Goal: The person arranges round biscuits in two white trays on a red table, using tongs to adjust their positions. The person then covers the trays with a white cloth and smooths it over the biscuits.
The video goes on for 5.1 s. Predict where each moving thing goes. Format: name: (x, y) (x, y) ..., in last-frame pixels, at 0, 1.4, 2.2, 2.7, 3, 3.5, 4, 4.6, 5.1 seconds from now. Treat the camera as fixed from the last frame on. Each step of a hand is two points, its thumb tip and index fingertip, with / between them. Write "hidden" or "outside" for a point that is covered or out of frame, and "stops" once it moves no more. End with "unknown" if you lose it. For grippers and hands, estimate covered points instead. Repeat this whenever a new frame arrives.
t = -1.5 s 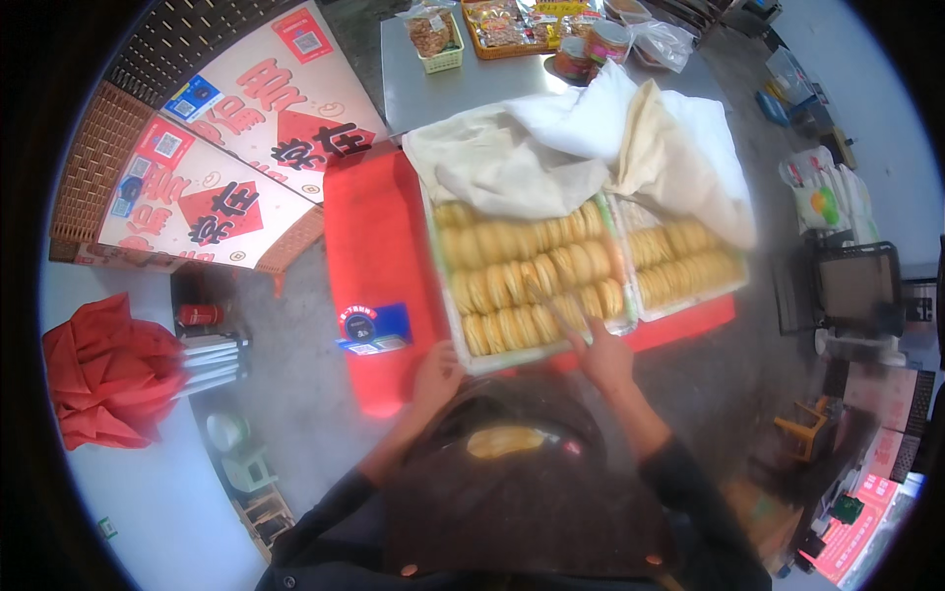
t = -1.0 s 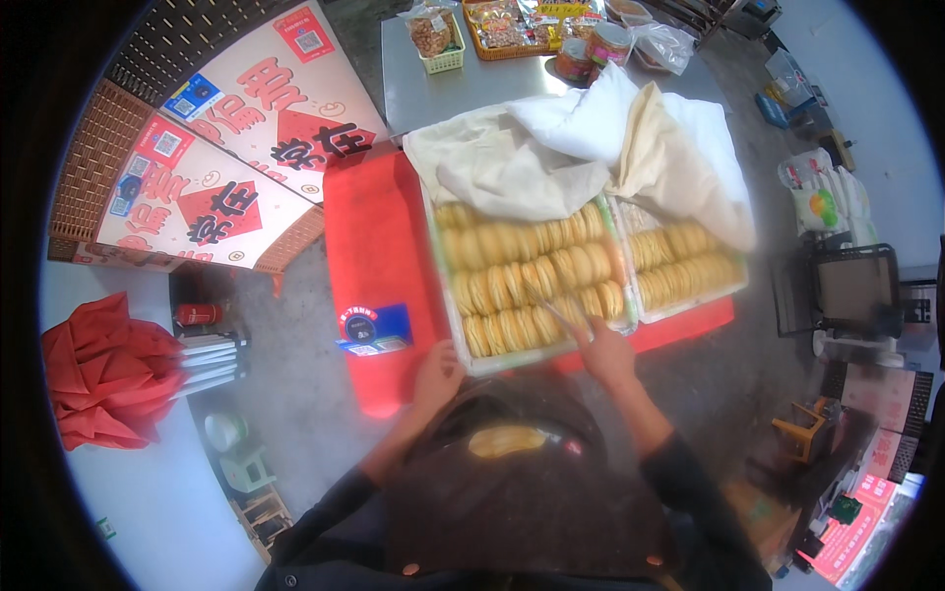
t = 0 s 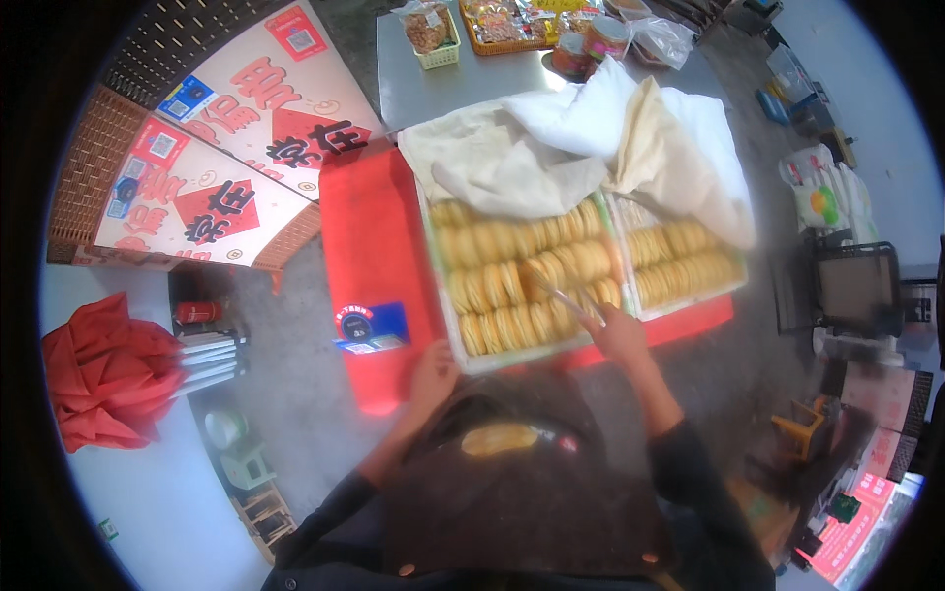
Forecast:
metal tongs: (574, 303) (577, 328) (605, 315) (601, 317) (587, 319) (577, 326) (586, 344) (558, 348) (549, 351)
round golden biscuit: (534, 279) (555, 314) (561, 312) (575, 309) (571, 310) (543, 321) stops
right hand: (582, 317)/(602, 317) (575, 343)/(592, 348) (618, 322)/(639, 327) (614, 334)/(632, 337) (587, 336)/(605, 338) (584, 343)/(605, 348) (596, 370)/(616, 372) (570, 369)/(587, 381) (562, 377)/(579, 367)

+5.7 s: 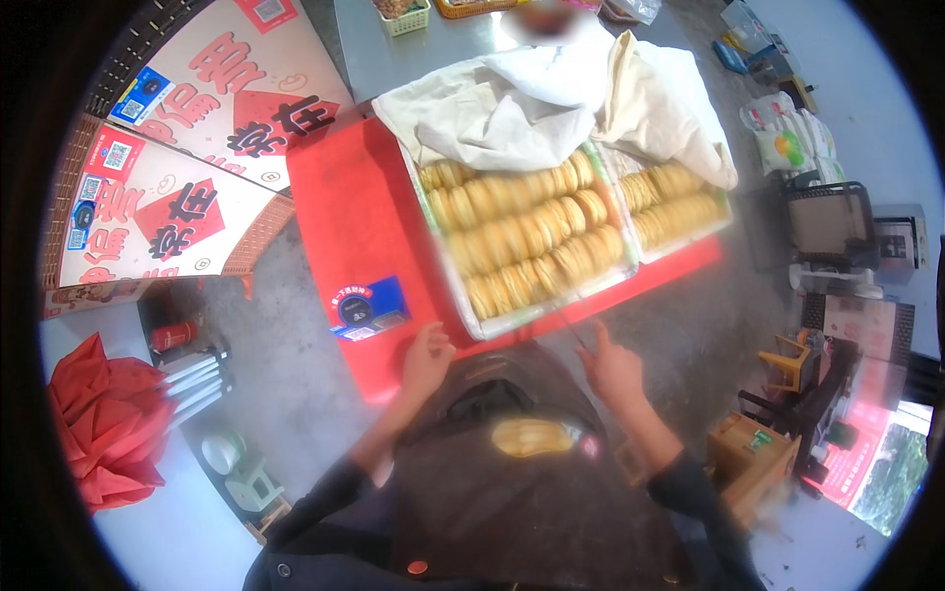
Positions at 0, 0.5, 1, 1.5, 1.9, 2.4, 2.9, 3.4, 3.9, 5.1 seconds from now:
metal tongs: (561, 325) (570, 305) (581, 293) (569, 309) (557, 312) (557, 298) (559, 308) (588, 271) (601, 173) (630, 79)
off-white cloth: (478, 121) (478, 121) (478, 121) (478, 121) (478, 121) (478, 121) (478, 121) (478, 121) (488, 99) (457, 94)
bright white cloth: (570, 71) (570, 71) (570, 71) (570, 71) (570, 71) (570, 71) (570, 71) (570, 71) (570, 71) (613, 45)
left hand: (450, 346)/(439, 324) (449, 351)/(438, 328) (451, 353)/(439, 331) (458, 351)/(446, 329) (455, 353)/(444, 331) (445, 352)/(434, 331) (450, 349)/(439, 329) (483, 224)/(467, 193) (468, 70)/(457, 68) (402, 84)/(392, 81)
right hand: (580, 352)/(598, 325) (578, 333)/(594, 318) (595, 311)/(604, 310) (584, 343)/(594, 324) (568, 339)/(579, 326) (566, 312)/(575, 318) (577, 333)/(589, 325) (609, 296)/(613, 288) (627, 199)/(611, 212) (652, 104)/(660, 105)

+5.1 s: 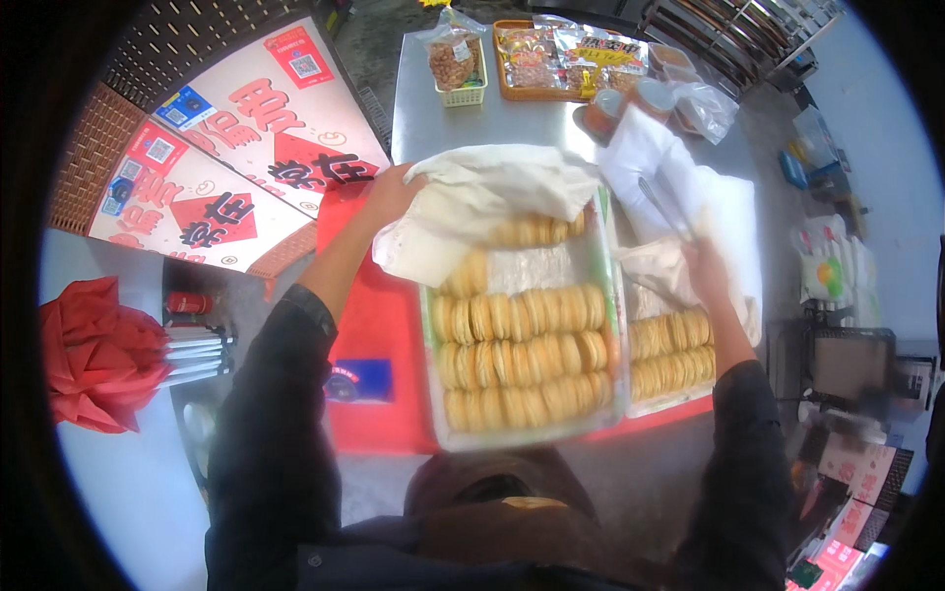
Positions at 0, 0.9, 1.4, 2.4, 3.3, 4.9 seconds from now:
metal tongs: (669, 211) (522, 292) (583, 255) (581, 255) (574, 249) (565, 298)
off-white cloth: (480, 199) (442, 178) (449, 167) (451, 181) (457, 189) (462, 195)
bright white cloth: (657, 174) (614, 195) stops
small stack of golden biscuits: hidden (551, 221) (551, 221) (551, 221) (554, 221) (554, 261)
left hand: (426, 176)/(420, 166) (415, 129)/(410, 120) (442, 112)/(443, 101) (441, 127)/(441, 118) (450, 138)/(450, 129) (456, 138)/(452, 130)
right hand: (684, 246)/(693, 246) (538, 318)/(543, 322) (579, 271)/(597, 274) (578, 271)/(601, 278) (573, 263)/(591, 258) (555, 316)/(569, 325)

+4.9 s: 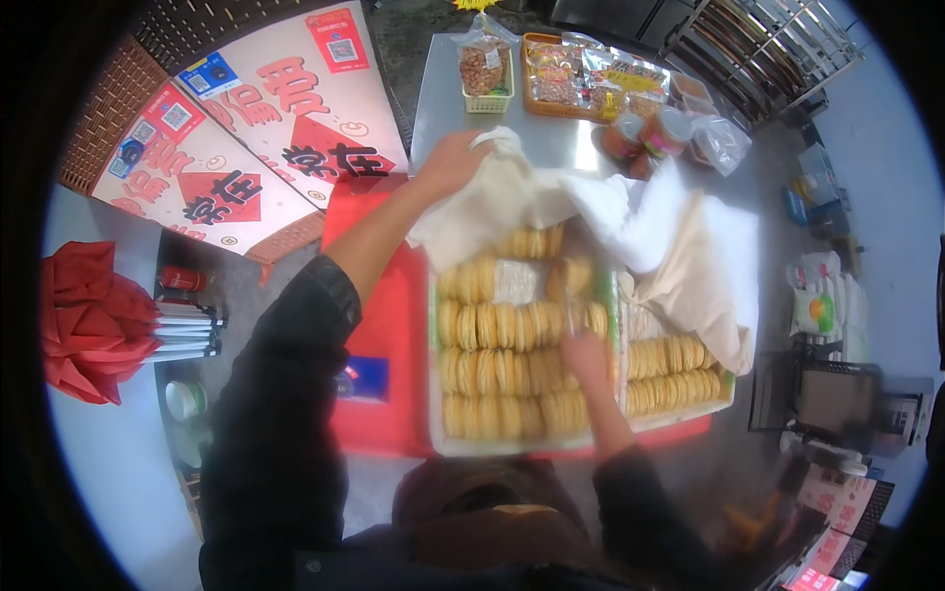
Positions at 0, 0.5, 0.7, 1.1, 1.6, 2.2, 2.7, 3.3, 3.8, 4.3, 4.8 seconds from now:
metal tongs: (573, 313) (579, 297) (575, 295) (545, 312) (507, 318) (572, 292) (590, 267) (531, 306) (536, 313) (560, 294) (549, 271)
off-white cloth: (487, 201) (496, 199) (479, 200) (481, 201) (482, 199) (489, 199) (493, 197) (475, 197) (482, 209) (489, 195) (505, 181)
small stack of golden biscuits: (571, 276) (571, 273) (559, 276) (529, 277) (506, 278) (517, 280) stops
round golden biscuit: hidden hidden (558, 244) (558, 244) (558, 244) (558, 244) (580, 239) (523, 277) (530, 276) stops
left hand: (489, 144)/(484, 136) (500, 144)/(497, 142) (486, 147)/(485, 143) (485, 144)/(484, 141) (486, 142)/(484, 139) (490, 139)/(488, 134) (492, 139)/(490, 134) (459, 137)/(461, 138) (482, 160)/(479, 160) (488, 140)/(486, 134) (522, 124)/(520, 120)
right hand: (562, 329)/(574, 340) (569, 317)/(579, 328) (576, 311)/(572, 327) (539, 329)/(545, 342) (503, 346)/(520, 351) (574, 320)/(588, 313) (586, 299)/(597, 298) (531, 323)/(540, 338) (530, 340)/(542, 341) (551, 317)/(566, 317) (545, 284)/(559, 291)

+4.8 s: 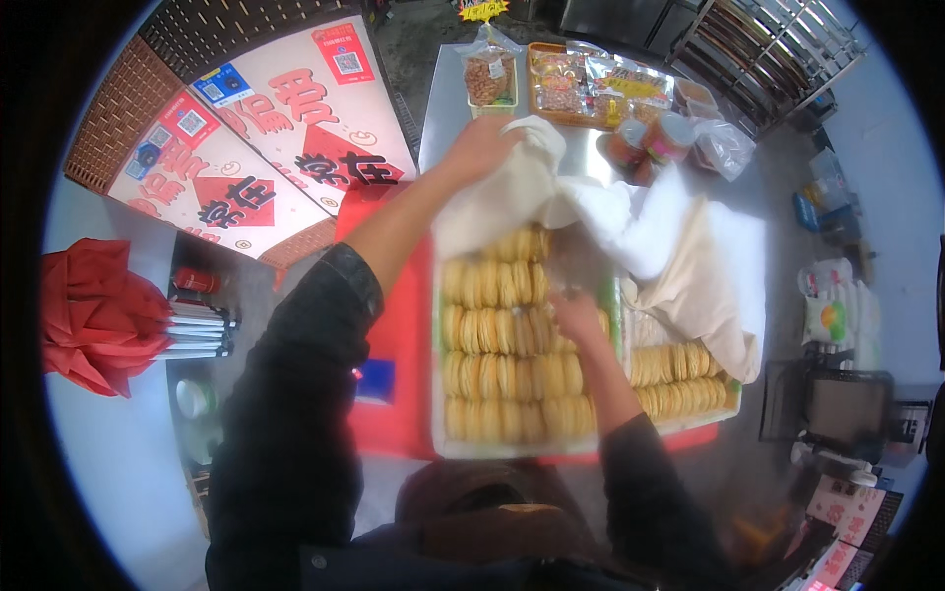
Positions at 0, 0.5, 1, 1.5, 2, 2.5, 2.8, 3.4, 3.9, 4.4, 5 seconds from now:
metal tongs: (554, 278) (534, 264) (515, 272) (564, 246) (579, 255) (603, 308) (569, 314) (510, 269) (502, 273) (511, 259) (542, 284)
off-white cloth: (508, 189) (505, 187) (483, 195) (520, 186) (501, 190) (519, 168) (510, 175) (493, 170) (488, 175) (489, 179) (498, 181)
small stack of golden biscuits: (533, 245) (533, 245) (516, 247) (553, 238) (538, 245) (586, 284) (561, 286) stops
small stack of golden biscuits: hidden hidden hidden hidden hidden (503, 243) (503, 243) (503, 243) (493, 244) (506, 242) (515, 260)
left hand: (523, 133)/(522, 129) (520, 128)/(519, 125) (495, 139)/(495, 136) (540, 132)/(540, 130) (511, 128)/(506, 126) (518, 102)/(517, 98) (519, 116)/(521, 110) (513, 103)/(517, 98) (513, 113)/(518, 107) (513, 119)/(517, 112) (513, 101)/(514, 95)
right hand: (550, 291)/(564, 298) (529, 277)/(545, 286) (513, 285)/(525, 294) (576, 268)/(591, 274) (584, 271)/(597, 288) (603, 328)/(621, 330) (559, 337)/(575, 346) (503, 286)/(529, 296) (498, 282)/(519, 291) (503, 280)/(515, 279) (548, 284)/(539, 298)

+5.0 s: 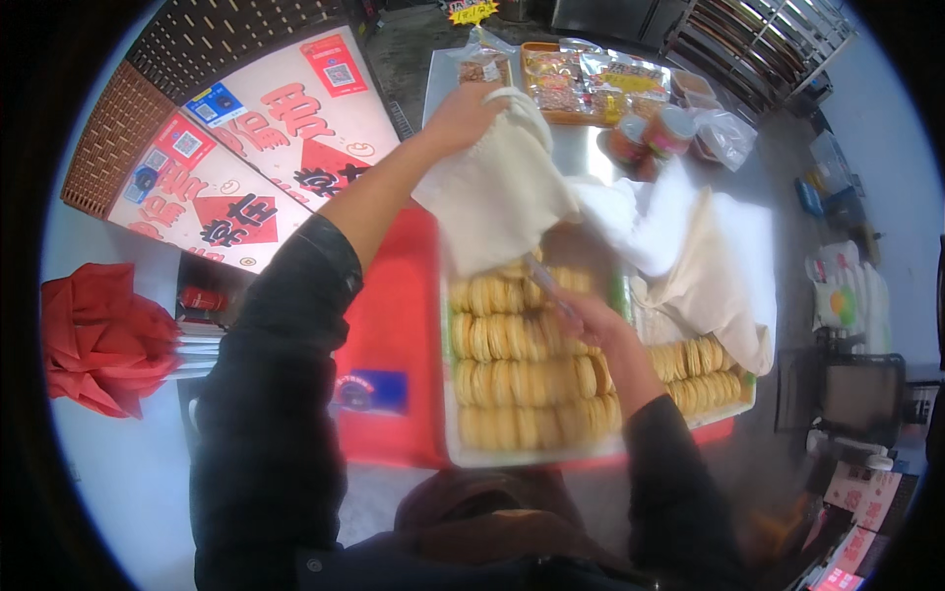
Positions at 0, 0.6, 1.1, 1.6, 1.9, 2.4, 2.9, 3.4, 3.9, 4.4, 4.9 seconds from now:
metal tongs: (549, 287) (617, 309) (628, 308) (609, 309) (609, 315) (631, 294) (612, 303) (601, 279) (556, 257) (602, 228) (591, 228)
off-white cloth: (499, 185) (508, 162) (517, 171) (515, 178) (518, 177) (518, 185) (515, 187) (502, 185) (501, 172) (498, 129) (470, 153)
small stack of golden biscuits: (521, 264) (608, 275) (625, 272) (610, 281) (610, 289) stops
left hand: (508, 103)/(509, 96) (525, 70)/(527, 58) (529, 86)/(530, 77) (529, 99)/(530, 91) (533, 104)/(534, 96) (525, 116)/(522, 109) (516, 120)/(512, 113) (502, 112)/(498, 103) (517, 86)/(515, 71) (519, 18)/(516, 7) (454, 34)/(452, 21)
right hand: (556, 287)/(548, 301) (608, 330)/(627, 321) (622, 325)/(634, 319) (599, 331)/(617, 325) (600, 339)/(617, 340) (622, 316)/(637, 316) (609, 327)/(623, 329) (621, 296)/(627, 288) (576, 277)/(579, 268) (610, 258)/(619, 246) (606, 246)/(612, 241)

